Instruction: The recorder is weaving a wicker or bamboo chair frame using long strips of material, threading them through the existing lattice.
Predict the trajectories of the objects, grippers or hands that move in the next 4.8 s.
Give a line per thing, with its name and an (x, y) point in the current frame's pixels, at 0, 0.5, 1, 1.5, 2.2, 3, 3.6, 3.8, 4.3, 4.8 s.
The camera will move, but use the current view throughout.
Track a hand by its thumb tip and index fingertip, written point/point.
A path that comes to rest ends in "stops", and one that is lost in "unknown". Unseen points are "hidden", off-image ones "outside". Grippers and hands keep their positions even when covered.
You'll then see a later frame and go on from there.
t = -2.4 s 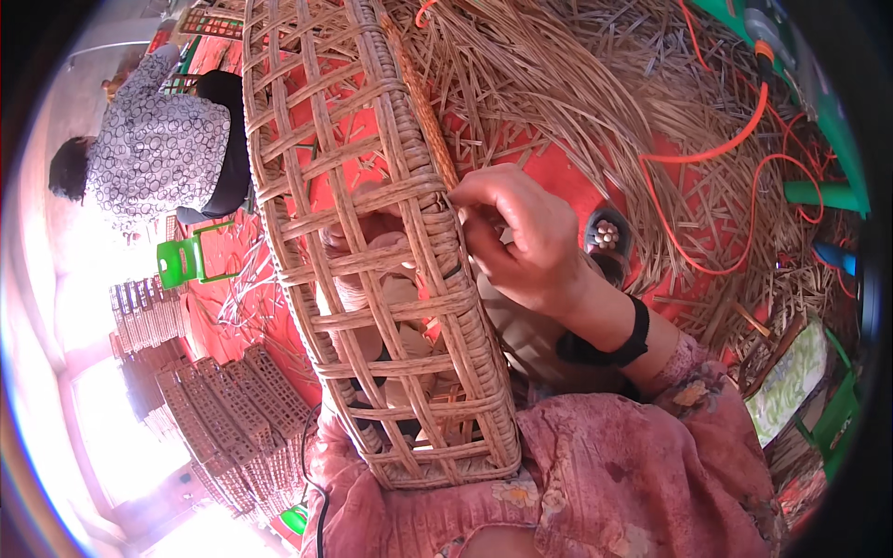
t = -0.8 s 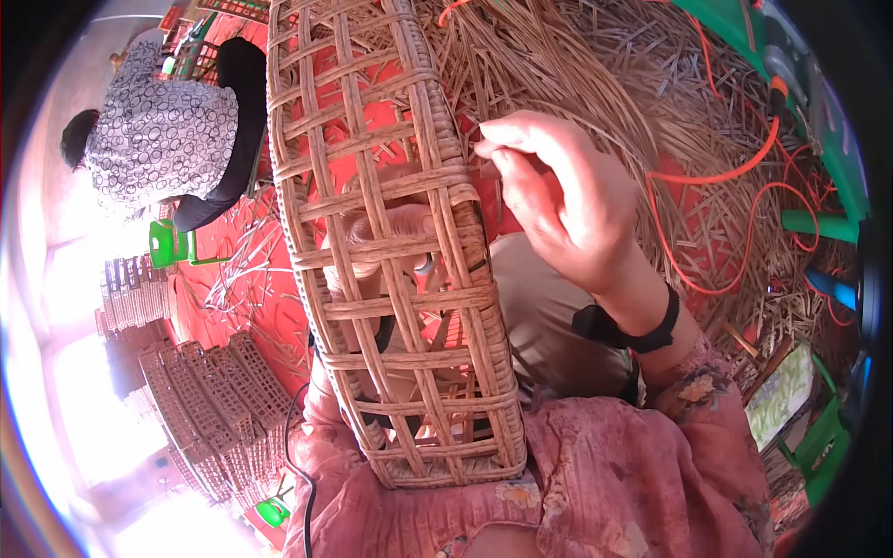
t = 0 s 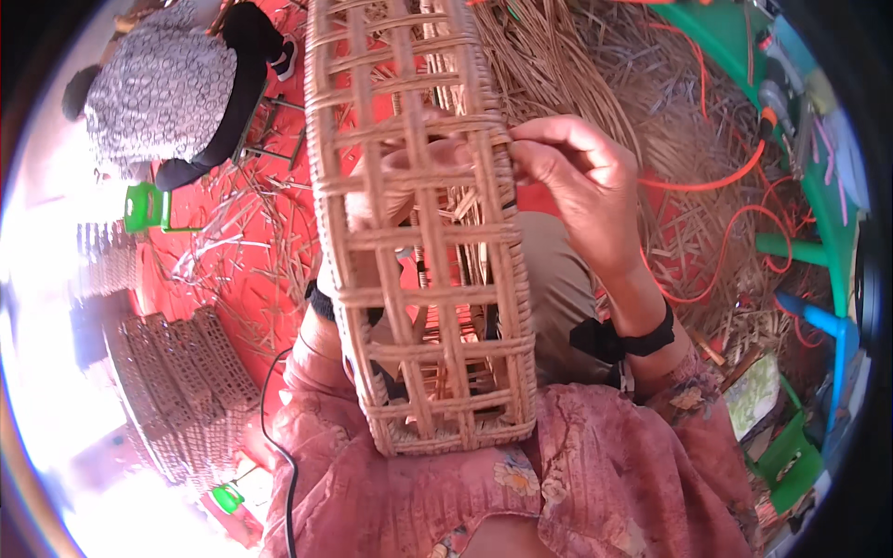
woven wicker chair frame: (416, 209) (475, 209) (495, 182) (483, 177) (451, 193) (506, 176) (478, 172) (444, 168) (422, 121) (430, 120)
long wicker strip: hidden (338, 244) (424, 224) (413, 224) (433, 216) (451, 242) (415, 245) (401, 241) (402, 223) (420, 219)
left hand: (450, 152)/(475, 155) (443, 162)/(453, 167) (527, 196)/(526, 180) (513, 162)/(519, 172) (536, 159)/(542, 164) (568, 176)/(574, 182) (558, 190)/(565, 206) (541, 171)/(549, 189) (528, 108)/(548, 122) (543, 70)/(552, 82)
right hand: (524, 148)/(519, 136) (587, 118)/(585, 103) (638, 110)/(631, 96) (652, 112)/(644, 97) (462, 261)/(486, 138) (549, 62)/outside (492, 14)/outside (429, 13)/outside outside outside

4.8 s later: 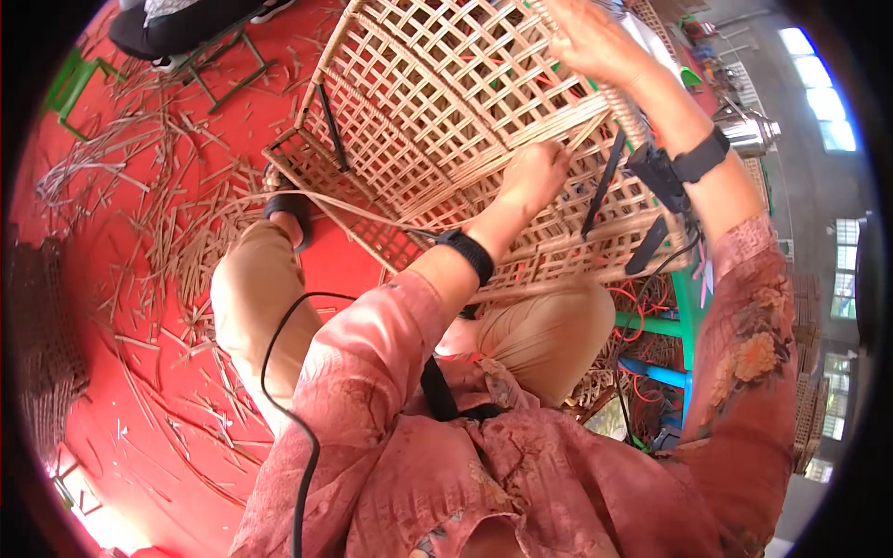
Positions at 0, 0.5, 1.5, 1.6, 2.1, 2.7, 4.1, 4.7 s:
woven wicker chair frame: (467, 139) (443, 95) (506, 85) (507, 89) (519, 99) (511, 107) stops
long wicker strip: (384, 220) (356, 201) (357, 152) (364, 150) (374, 133) (418, 136) (547, 160) (550, 165)
left hand: (566, 152)/(556, 160) (533, 117)/(531, 121) (561, 116)/(556, 121) (561, 121)/(558, 126) (551, 121)/(551, 136) (586, 102)/(579, 101) (587, 111)/(584, 106) (598, 100)/(596, 100)
right hand: (549, 33)/outside (503, 1)/outside (575, 38)/(577, 25) (579, 72)/(583, 50) (586, 148)/(584, 145) (607, 112)/(601, 113) (607, 107)/(601, 109) (595, 108)/(600, 115)

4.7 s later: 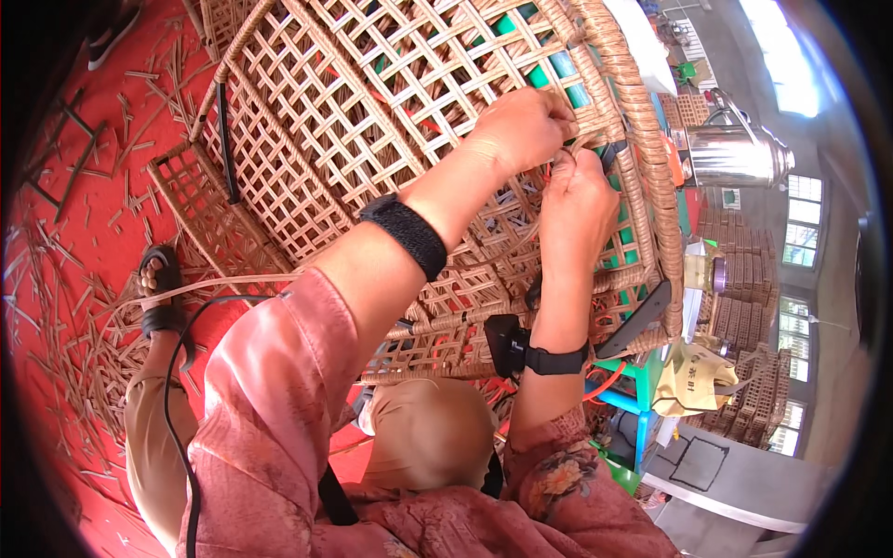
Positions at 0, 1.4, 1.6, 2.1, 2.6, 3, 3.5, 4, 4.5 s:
woven wicker chair frame: (412, 160) (434, 137) (430, 128) (400, 215) (339, 290) (350, 300) (353, 302) (345, 262) (374, 296)
long wicker strip: (474, 262) (487, 166) (486, 163) (377, 198) (335, 280) (323, 288) (275, 296) (390, 356) (501, 347)
left hand: (567, 132)/(561, 127) (570, 103)/(569, 112) (573, 104)/(574, 118) (557, 128)/(551, 140) (535, 167)/(531, 197) (537, 227)/(529, 243) (427, 221)/(443, 201) (547, 210)/(516, 183) (483, 147)/(487, 123)
right hand: (563, 156)/(569, 166) (576, 145)/(577, 134) (576, 136)/(572, 122) (551, 147)/(530, 134) (531, 210)/(488, 219) (518, 234)/(501, 224) (508, 297)/(534, 247) (353, 445)/(370, 412) (525, 508)/(520, 503)

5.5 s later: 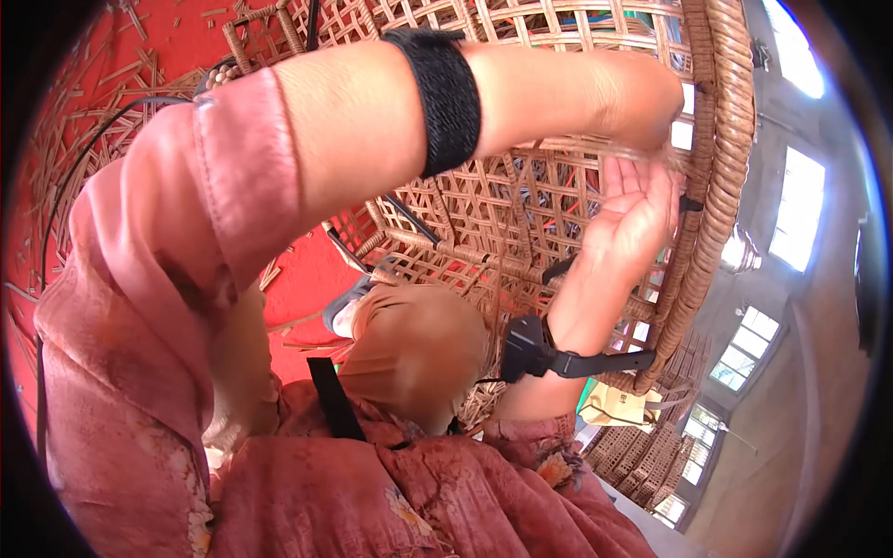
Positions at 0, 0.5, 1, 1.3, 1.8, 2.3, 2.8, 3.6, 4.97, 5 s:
woven wicker chair frame: (509, 167) (510, 178) (511, 186) (508, 191) (516, 166) (515, 161) (516, 175) (515, 184) (519, 175) (520, 175)
long wicker strip: (495, 293) (538, 214) (493, 262) (563, 203) (582, 161) (579, 149) (452, 243) (459, 252) (596, 166) (597, 166)
left hand: (651, 141)/(643, 128) (635, 142)/(618, 112) (640, 149)/(636, 115) (641, 186)/(620, 166) (640, 150)/(634, 143) (640, 131)/(632, 107) (634, 143)/(611, 109) (645, 168)/(626, 141) (625, 151)/(625, 119) (625, 151)/(624, 120)
right hand: (662, 159)/(662, 149) (634, 169)/(655, 148) (629, 173)/(626, 189) (543, 222)/(549, 227) (638, 165)/(648, 160) (642, 154)/(652, 154) (629, 171)/(648, 148) (588, 199)/(591, 206) (618, 167)/(636, 166) (616, 168)/(636, 164)

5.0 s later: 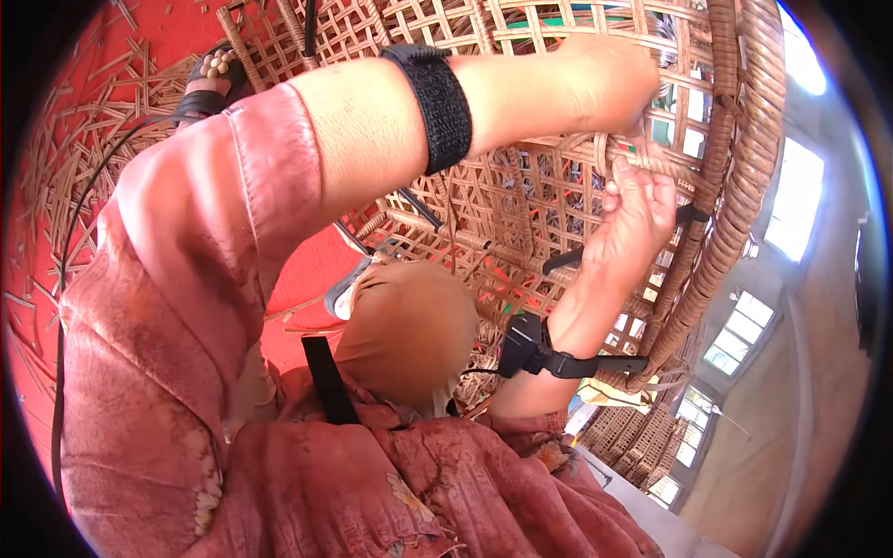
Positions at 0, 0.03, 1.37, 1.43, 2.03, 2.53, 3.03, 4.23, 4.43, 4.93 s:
woven wicker chair frame: (523, 160) (524, 160) (496, 155) (488, 153) (485, 126) (515, 154) (525, 140) (519, 151) (520, 160) (520, 150)
long wicker strip: (600, 153) (601, 154) (613, 144) (616, 151) (328, 34) (447, 172) (358, 183) (301, 220) (301, 221) (568, 165)
left hand: (629, 140)/(629, 108) (629, 140)/(628, 108) (633, 159)/(607, 170) (624, 171)/(588, 182) (188, 86)/(187, 75) (596, 152)/(602, 104) (631, 102)/(620, 96) (618, 103)/(621, 91) (634, 141)/(623, 113) (619, 138)/(614, 135)
right hand: (622, 156)/(640, 155) (620, 156)/(640, 153) (645, 127)/(644, 124) (642, 122)/(640, 120) (617, 93)/(614, 91) (652, 137)/(650, 134) (651, 141)/(646, 128) (615, 152)/(617, 178) (602, 167)/(608, 185) (626, 167)/(612, 173)

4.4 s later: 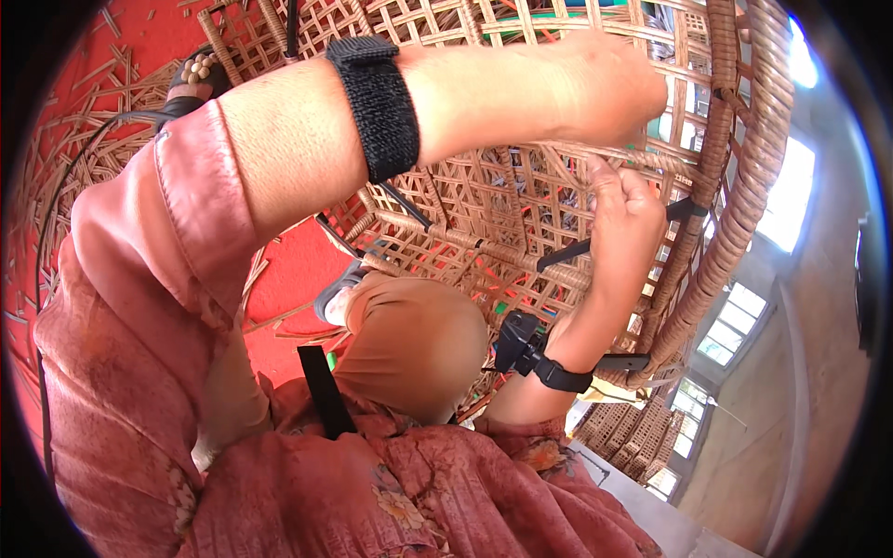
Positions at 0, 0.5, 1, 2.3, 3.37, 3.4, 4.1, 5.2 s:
woven wicker chair frame: (509, 160) (509, 151) (505, 150) (465, 122) (486, 149) (489, 150) (500, 149) (494, 170)
long wicker strip: (286, 230) (559, 166) (555, 140) (140, 98) (374, 13) (370, 9) (218, 64) (345, 46)
left hand: (627, 140)/(615, 111) (612, 137)/(606, 133) (601, 110)/(606, 98) unknown
right hand: (594, 167)/(600, 185) (620, 167)/(604, 172) (623, 142)/(623, 139) (570, 144)/(582, 126) (598, 141)/(587, 131) (598, 141)/(588, 130) (607, 136)/(615, 119) (593, 150)/(604, 139)

